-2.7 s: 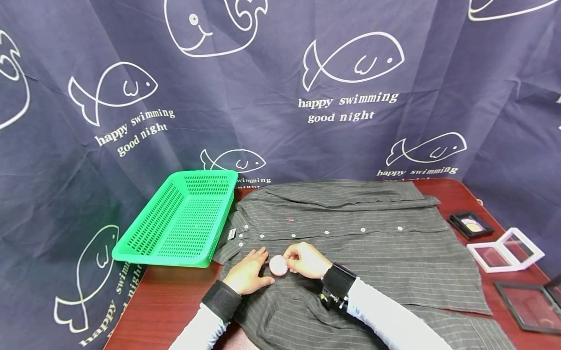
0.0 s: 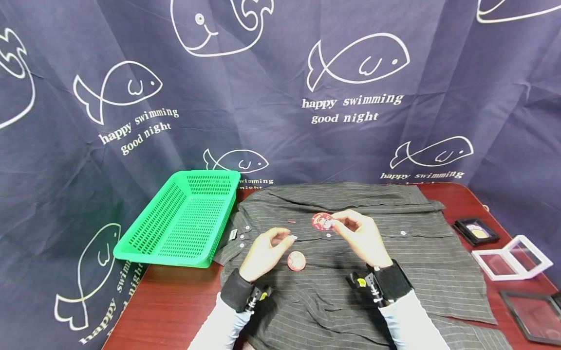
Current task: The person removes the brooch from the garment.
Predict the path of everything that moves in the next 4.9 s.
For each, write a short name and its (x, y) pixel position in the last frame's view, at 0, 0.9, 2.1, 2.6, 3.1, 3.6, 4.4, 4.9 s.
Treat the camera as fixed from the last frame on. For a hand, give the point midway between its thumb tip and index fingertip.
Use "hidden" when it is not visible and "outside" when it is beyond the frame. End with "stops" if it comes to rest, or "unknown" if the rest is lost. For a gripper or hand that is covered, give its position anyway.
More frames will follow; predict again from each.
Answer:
round red badge with white back: (322, 222) (317, 224) (309, 233) (310, 233) (311, 234) stops
left hand: (297, 236) (310, 231) (307, 234) (308, 236) stops
right hand: (336, 222) (331, 227) (324, 235) (332, 221) (323, 227) (318, 236) stops

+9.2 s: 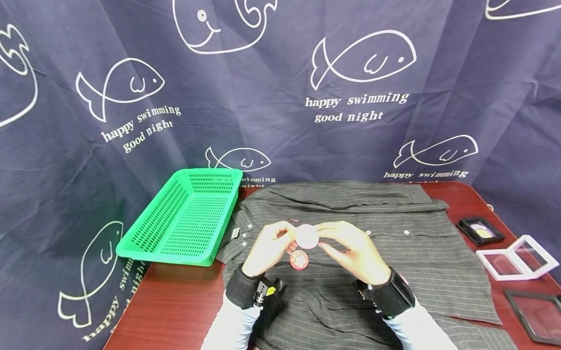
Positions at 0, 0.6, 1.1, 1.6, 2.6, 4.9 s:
round red badge with white back: (306, 236) (308, 237) (311, 236) (329, 227) (401, 221) hidden
left hand: (304, 237) (306, 237) (308, 237) (300, 232) (284, 244) unknown
right hand: (322, 240) (323, 241) (327, 240) (345, 231) (419, 225) unknown

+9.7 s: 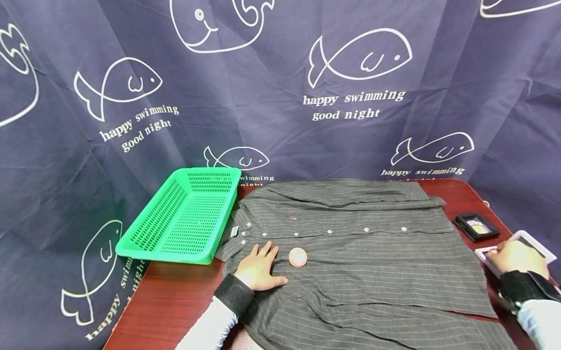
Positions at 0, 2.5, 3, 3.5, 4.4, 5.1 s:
white hinged display case: (516, 251) hidden hidden (492, 255) (502, 258) (502, 258)

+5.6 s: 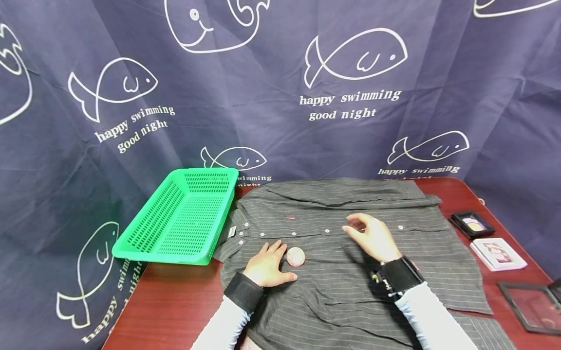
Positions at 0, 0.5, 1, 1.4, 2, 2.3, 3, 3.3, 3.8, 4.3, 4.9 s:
right hand: (351, 224) (316, 242) (309, 255) (307, 258) (308, 256) (308, 255) (306, 257) (307, 260) (307, 266) (307, 270) (306, 272)

